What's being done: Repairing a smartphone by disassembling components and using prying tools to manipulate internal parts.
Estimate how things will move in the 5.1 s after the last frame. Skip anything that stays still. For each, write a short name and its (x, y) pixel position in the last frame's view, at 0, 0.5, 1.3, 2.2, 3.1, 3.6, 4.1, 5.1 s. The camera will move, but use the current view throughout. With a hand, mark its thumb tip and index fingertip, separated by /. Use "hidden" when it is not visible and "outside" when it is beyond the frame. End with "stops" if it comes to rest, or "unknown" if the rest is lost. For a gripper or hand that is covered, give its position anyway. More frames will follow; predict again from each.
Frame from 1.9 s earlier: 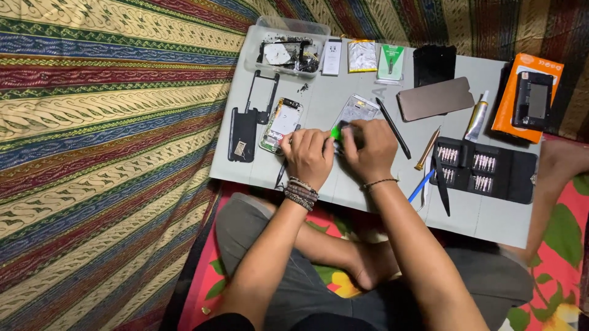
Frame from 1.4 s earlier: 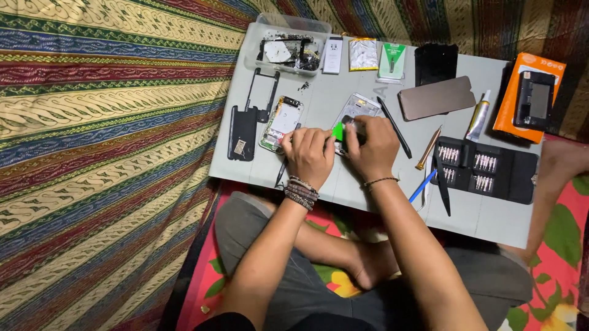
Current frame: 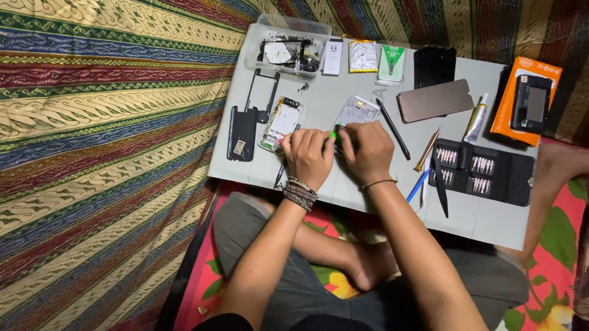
green plastic pry tool: (333, 135) (336, 132) (335, 132) (333, 132) (321, 123) (313, 123) (320, 122) (321, 126)
small dark metal blade: (340, 130) (348, 123) (351, 122) (347, 124) (354, 142) (345, 128) (346, 128) (348, 124)
left hand: (332, 135)/(330, 135) (334, 134)/(329, 135) (332, 136)/(328, 137) (330, 134)/(330, 139) (332, 123)/(326, 116) (319, 122)/(320, 120) (329, 122)/(326, 122) (328, 123)/(325, 122)
right hand: (341, 129)/(347, 128) (349, 124)/(355, 123) (352, 124)/(358, 122) (342, 131)/(354, 120) (351, 128)/(351, 130) (345, 131)/(351, 123) (348, 131)/(352, 128) (353, 128)/(354, 125)

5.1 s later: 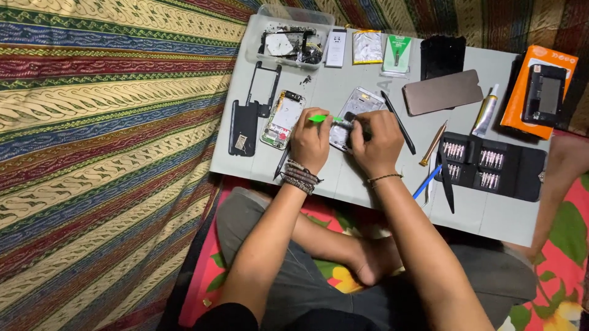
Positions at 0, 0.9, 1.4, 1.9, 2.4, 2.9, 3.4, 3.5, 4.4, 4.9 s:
left hand: (330, 117)/(328, 115) (333, 119)/(331, 118) (331, 119)/(329, 116) (321, 118)/(322, 111) (319, 119)/(320, 112) (318, 120)/(318, 111) (317, 122)/(320, 114) (318, 122)/(320, 114) (322, 125)/(323, 125) (323, 125)/(324, 128)
right hand: (356, 121)/(357, 118) (350, 126)/(349, 123) (357, 121)/(354, 121) (354, 125)/(351, 122) (341, 129)/(346, 123) (352, 124)/(355, 118) (354, 120)/(355, 115) (346, 125)/(348, 118) (348, 127)/(347, 121) (354, 122)/(353, 116)

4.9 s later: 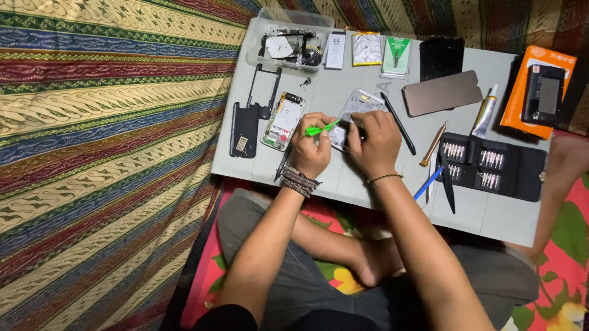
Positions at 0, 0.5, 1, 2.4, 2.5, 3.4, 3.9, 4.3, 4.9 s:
green plastic pry tool: (321, 129) (319, 128) (318, 127) (312, 123) stops
left hand: (322, 127)/(322, 129) (321, 127)/(320, 127) (320, 126)/(320, 127) (317, 122)/(314, 119) (317, 122)/(314, 119) (318, 122)/(315, 118) stops
right hand: (353, 124)/(352, 117) (352, 125)/(350, 120) (346, 128)/(346, 122) (346, 128)/(342, 122) (345, 129)/(342, 122) (346, 133)/(341, 126) (349, 128)/(345, 121) (343, 133)/(340, 128) (343, 134)/(341, 129)

